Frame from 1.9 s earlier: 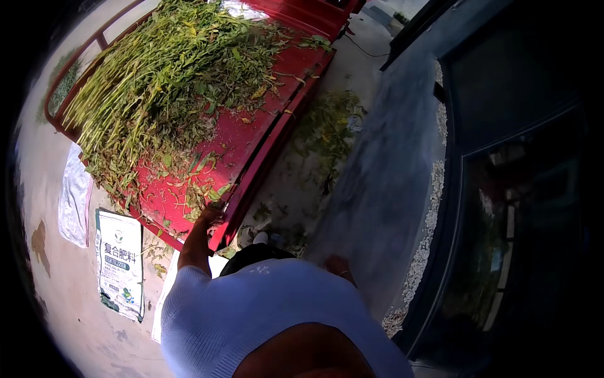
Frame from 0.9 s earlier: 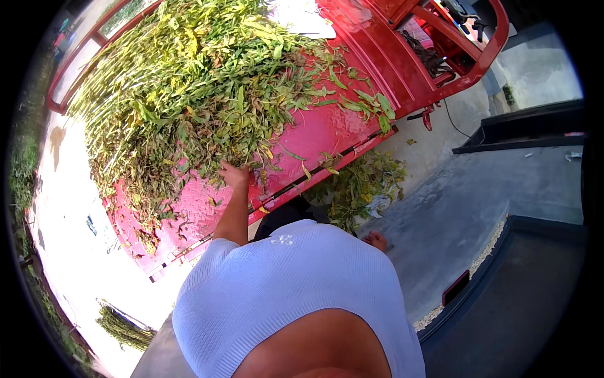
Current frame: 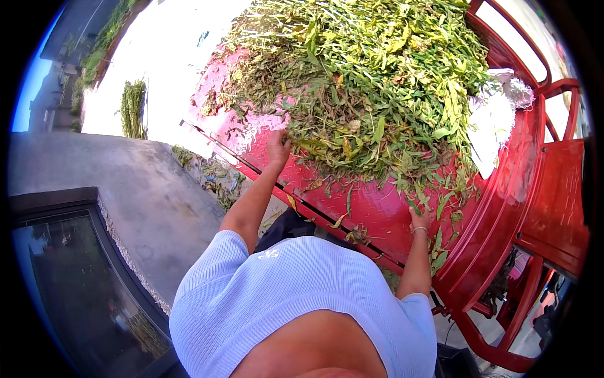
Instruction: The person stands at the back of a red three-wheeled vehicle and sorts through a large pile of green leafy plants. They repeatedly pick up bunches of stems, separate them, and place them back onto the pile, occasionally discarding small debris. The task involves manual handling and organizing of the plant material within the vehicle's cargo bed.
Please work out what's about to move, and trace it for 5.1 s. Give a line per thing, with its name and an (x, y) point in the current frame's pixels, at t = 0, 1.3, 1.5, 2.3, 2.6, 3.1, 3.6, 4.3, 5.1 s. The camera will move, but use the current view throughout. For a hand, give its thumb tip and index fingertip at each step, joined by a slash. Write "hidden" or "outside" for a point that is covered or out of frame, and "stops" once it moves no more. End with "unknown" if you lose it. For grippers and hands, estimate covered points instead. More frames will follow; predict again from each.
handful of wilted leaves: hidden (347, 152) (348, 150) (346, 158) (367, 175) (407, 306) hidden hidden hidden
left hand: (289, 142)/(285, 134) (313, 153)/(312, 119) (332, 154)/(341, 143) (347, 170)/(347, 166) (355, 217)/(377, 193) (321, 199)/(329, 173) (344, 151)/(351, 123) (365, 187)/(370, 182) (361, 157)/(370, 130)
right hand: (411, 207)/(423, 206) (392, 153)/(418, 156) (355, 151)/(368, 148) (328, 179)/(351, 152) (375, 183)/(384, 175) (403, 314)/(409, 314) (426, 249)/(439, 263) (400, 207)/(413, 194) (424, 180)/(444, 172)

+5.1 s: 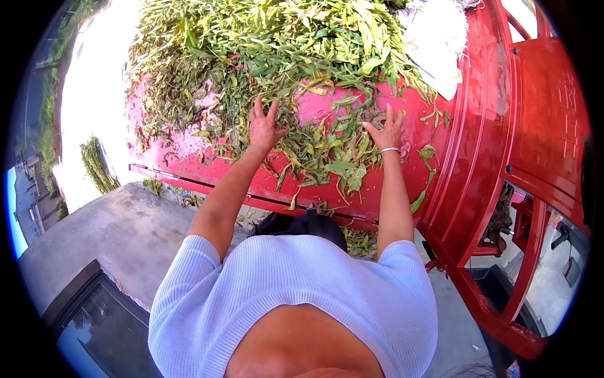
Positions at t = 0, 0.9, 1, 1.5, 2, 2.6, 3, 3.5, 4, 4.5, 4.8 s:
handful of green leaves: (330, 151) (336, 150) (338, 149) (333, 145) (393, 189) hidden hidden hidden hidden hidden hidden
left hand: (283, 130)/(277, 99) (324, 165)/(330, 154) (325, 162)/(329, 149) (333, 155)/(325, 143) (332, 213)/(343, 201) (308, 191)/(308, 185) (294, 174)/(297, 160) (305, 177)/(298, 154) (282, 187)/(281, 173) (261, 144)/(257, 128) (240, 115)/(238, 111)
right hand: (366, 124)/(388, 106) (327, 176)/(336, 160) (339, 171)/(348, 151) (317, 175)/(328, 143) (400, 200)/(406, 193) (384, 226)/(397, 212) (407, 164)/(410, 162) (371, 186)/(400, 181) (330, 158)/(334, 150) (367, 272)/(373, 266) (348, 271)/(354, 267)

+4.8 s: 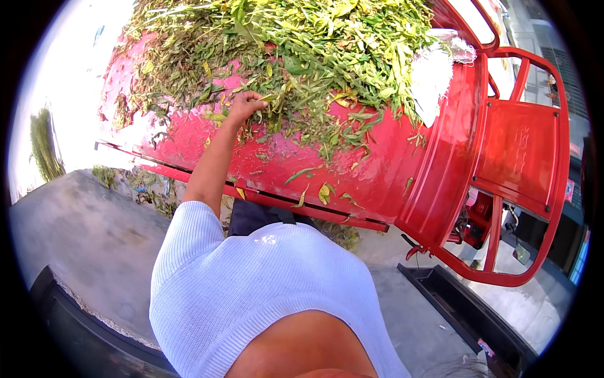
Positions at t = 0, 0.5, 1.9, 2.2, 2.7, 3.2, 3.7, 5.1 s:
handful of leaf debris: hidden hidden (312, 125) (333, 137) (332, 151) (342, 151) (344, 148) (309, 140)
left hand: (265, 105)/(263, 100) (268, 122)/(257, 92) (285, 134)/(283, 117) (223, 102)/(217, 91) (230, 132)/(228, 126) (192, 56)/(186, 52) (187, 38)/(184, 35) (299, 136)/(296, 121)
right hand: (338, 265)/(340, 262) (351, 242)/(352, 237) (308, 130)/(306, 123) (339, 145)/(335, 138) (333, 161)/(332, 156) (342, 164)/(340, 158) (341, 168)/(340, 164) (297, 167)/(311, 131)

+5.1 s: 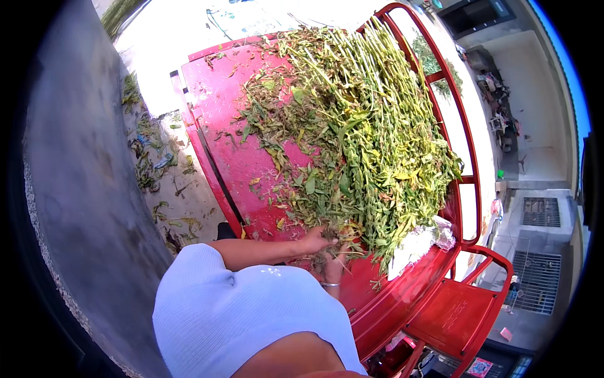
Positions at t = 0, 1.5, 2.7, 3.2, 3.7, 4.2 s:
bunch of loose leaves and stems: hidden (288, 35) (267, 45) (273, 74) (235, 73) (261, 83)
left hand: (332, 234)/(335, 223) (234, 68)/(228, 51) (256, 68)/(258, 52) (250, 70)/(255, 65) (215, 77)/(222, 68) (249, 100)/(262, 83)
right hand: (324, 252)/(343, 236) (298, 41)/(312, 24) (262, 60)/(263, 52) (292, 75)/(294, 76) (251, 97)/(255, 88) (252, 101)/(264, 93)

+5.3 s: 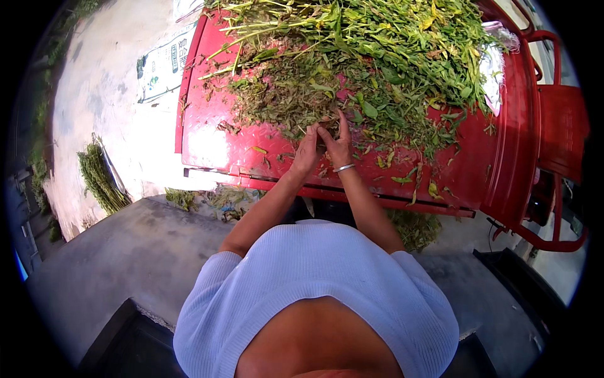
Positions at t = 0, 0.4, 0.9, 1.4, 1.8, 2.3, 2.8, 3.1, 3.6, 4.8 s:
bunch of loose leaves and stems: (326, 121) (391, 139) (425, 171) (447, 233) hidden hidden hidden hidden hidden hidden
small bunch of leaves: hidden hidden hidden hidden (419, 184) (410, 176) (416, 162) (398, 179) (434, 200) hidden
left hand: (309, 126)/(325, 119) (343, 162)/(347, 155) (317, 164)/(319, 166) (311, 167)/(310, 169) (346, 178)/(330, 170) (389, 177)/(385, 172) (370, 187)/(366, 185) (373, 189)/(369, 183) (445, 218)/(450, 205) (490, 218)/(492, 211)
right hand: (319, 126)/(336, 109) (391, 135)/(394, 128) (427, 162)/(435, 150) (451, 237)/(455, 228) (420, 235)/(427, 229) (419, 182)/(424, 174) (427, 171)/(429, 170) (407, 192)/(413, 173) (440, 205)/(441, 204) (533, 199)/(534, 197)

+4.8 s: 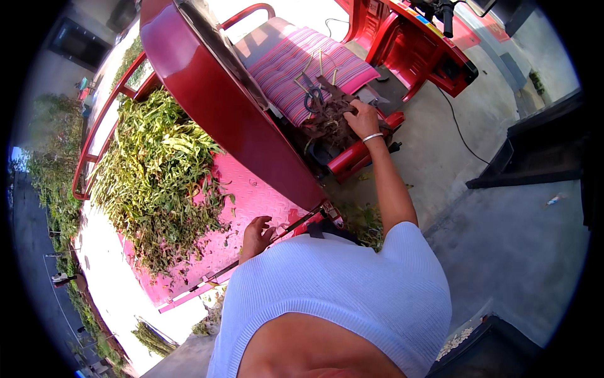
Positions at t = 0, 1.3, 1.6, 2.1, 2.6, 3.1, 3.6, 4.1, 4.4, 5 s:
bundle of brown cloth strips: (332, 118) (414, 206) (401, 198) (423, 186) (436, 179) hidden hidden hidden hidden hidden
brown cloth strip: hidden (399, 170) (387, 160) (385, 167) (168, 216) (229, 259) (211, 266) (187, 286) (179, 275) (170, 253)
left hand: (273, 228)/(269, 218) (393, 169)/(398, 166) (383, 137)/(383, 135) (338, 108)/(351, 134) (81, 303)/(101, 289) (191, 252)/(207, 252) (190, 259)/(204, 264) (170, 306)/(174, 308) (178, 309)/(184, 310) (198, 285)/(194, 277)
right hand: (348, 114)/(349, 109) (431, 188)/(424, 171) (393, 183)/(395, 178) (435, 158)/(429, 164) (447, 155)/(447, 161) (360, 129)/(359, 112) (233, 282)/(222, 265) (201, 261)/(204, 260) (177, 230)/(179, 227) (155, 224)/(153, 221)

